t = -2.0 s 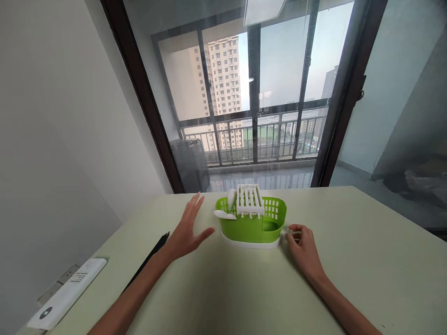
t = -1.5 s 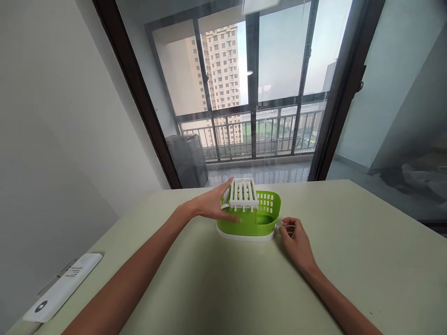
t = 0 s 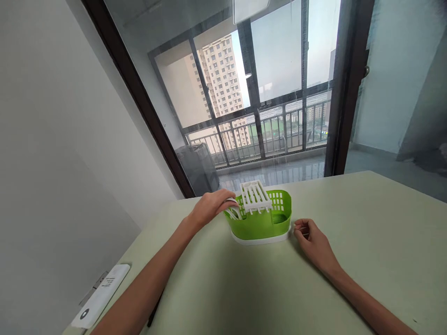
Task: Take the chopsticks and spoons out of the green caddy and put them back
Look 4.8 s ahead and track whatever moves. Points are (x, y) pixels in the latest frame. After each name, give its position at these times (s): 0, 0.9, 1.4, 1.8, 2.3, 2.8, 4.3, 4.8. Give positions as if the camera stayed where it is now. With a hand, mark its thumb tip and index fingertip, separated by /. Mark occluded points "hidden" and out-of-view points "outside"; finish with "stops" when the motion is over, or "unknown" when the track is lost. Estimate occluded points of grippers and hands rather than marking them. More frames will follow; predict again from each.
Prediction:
bunch of white spoons: (234, 208) (186, 254) (189, 264) stops
left hand: (237, 205)/(236, 202) (193, 238)/(182, 246) (196, 254)/(185, 253) (199, 251)/(190, 249) (208, 235)/(201, 223) (302, 227)/(278, 192) (290, 257)/(283, 233) (293, 264)/(289, 243)
right hand: (295, 229)/(296, 226) (296, 231)/(296, 227) (296, 232)/(296, 228) (296, 233)/(296, 229) (296, 233)/(295, 230) (296, 233)/(296, 231) (284, 242)/(283, 242) (285, 257)/(277, 250)

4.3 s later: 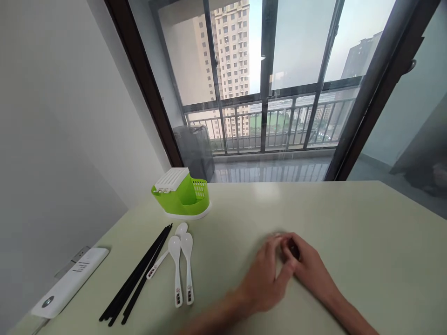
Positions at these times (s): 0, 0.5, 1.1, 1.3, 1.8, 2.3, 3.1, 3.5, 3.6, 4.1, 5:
left hand: (291, 265)/(284, 237) (292, 273)/(290, 249) (285, 277)/(288, 250) (285, 278)/(287, 251) (286, 276)/(287, 252) (286, 276)/(287, 252) (290, 277)/(285, 250) (284, 278)/(283, 252) (283, 278)/(283, 253) (282, 276)/(282, 252) (279, 275)/(281, 254)
right hand: (283, 246)/(280, 245) (281, 261)/(273, 253) (280, 261)/(272, 251) (279, 260)/(272, 250) (279, 260)/(271, 250) (278, 257)/(273, 251) stops

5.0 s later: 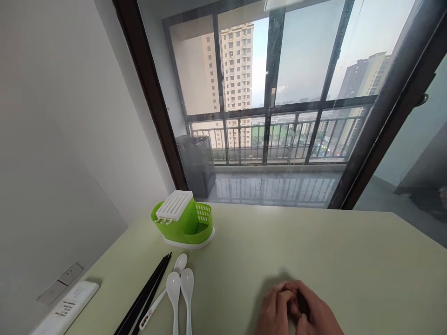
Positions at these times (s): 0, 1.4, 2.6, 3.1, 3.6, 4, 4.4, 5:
bundle of black chopsticks: (145, 295) (139, 311) (133, 280) (248, 301) (271, 301) (275, 315) (274, 327) (274, 327)
left hand: (296, 327)/(297, 299) (149, 297)/(135, 279) (131, 300)/(130, 276) (238, 323)/(242, 297) outside/(261, 299) (266, 333)/(262, 297) (200, 300)/(180, 273) (181, 298)/(174, 287)

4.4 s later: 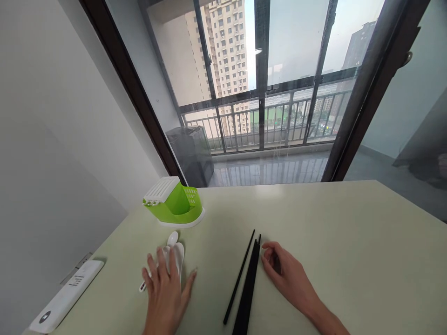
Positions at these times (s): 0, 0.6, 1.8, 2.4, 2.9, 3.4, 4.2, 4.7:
green utensil caddy: (174, 204) (174, 204) (174, 204) (174, 204) (174, 204) (174, 204) (189, 201) (245, 195)
bunch of white spoons: (173, 253) (171, 259) (283, 256) (286, 257) (294, 280) (293, 288) stops
left hand: (189, 269)/(171, 250) (172, 268)/(168, 262) (278, 268)/(287, 274) (291, 287)/(285, 258) unknown
right hand: (263, 257)/(262, 253) (264, 256)/(263, 252) (286, 234)/(271, 233) (279, 240)/(272, 236) (276, 243)/(270, 238) (271, 254)/(266, 251) stops

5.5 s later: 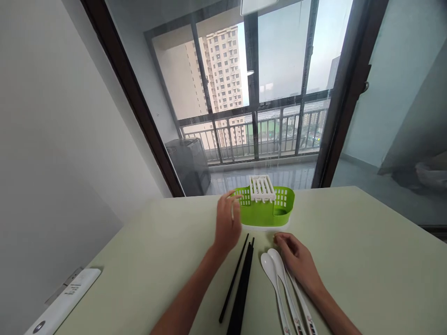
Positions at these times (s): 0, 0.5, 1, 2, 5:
left hand: (236, 203)/(243, 199) (203, 226)/(197, 238) (208, 238)/(196, 247) (206, 238)/(195, 249) unknown
right hand: (278, 238)/(275, 239) (296, 233)/(294, 235) (302, 238)/(300, 249) (297, 240)/(300, 251) (292, 240)/(297, 253)

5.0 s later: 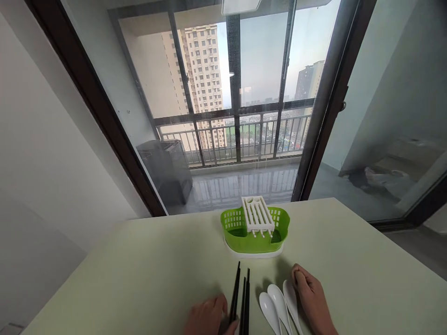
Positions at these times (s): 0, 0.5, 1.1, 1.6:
a few black chopsticks: hidden (231, 292) (233, 278) (231, 284)
right hand: (293, 271)/(298, 286) (293, 271)/(297, 286) (262, 264)/(255, 260) (227, 272)/(230, 282)

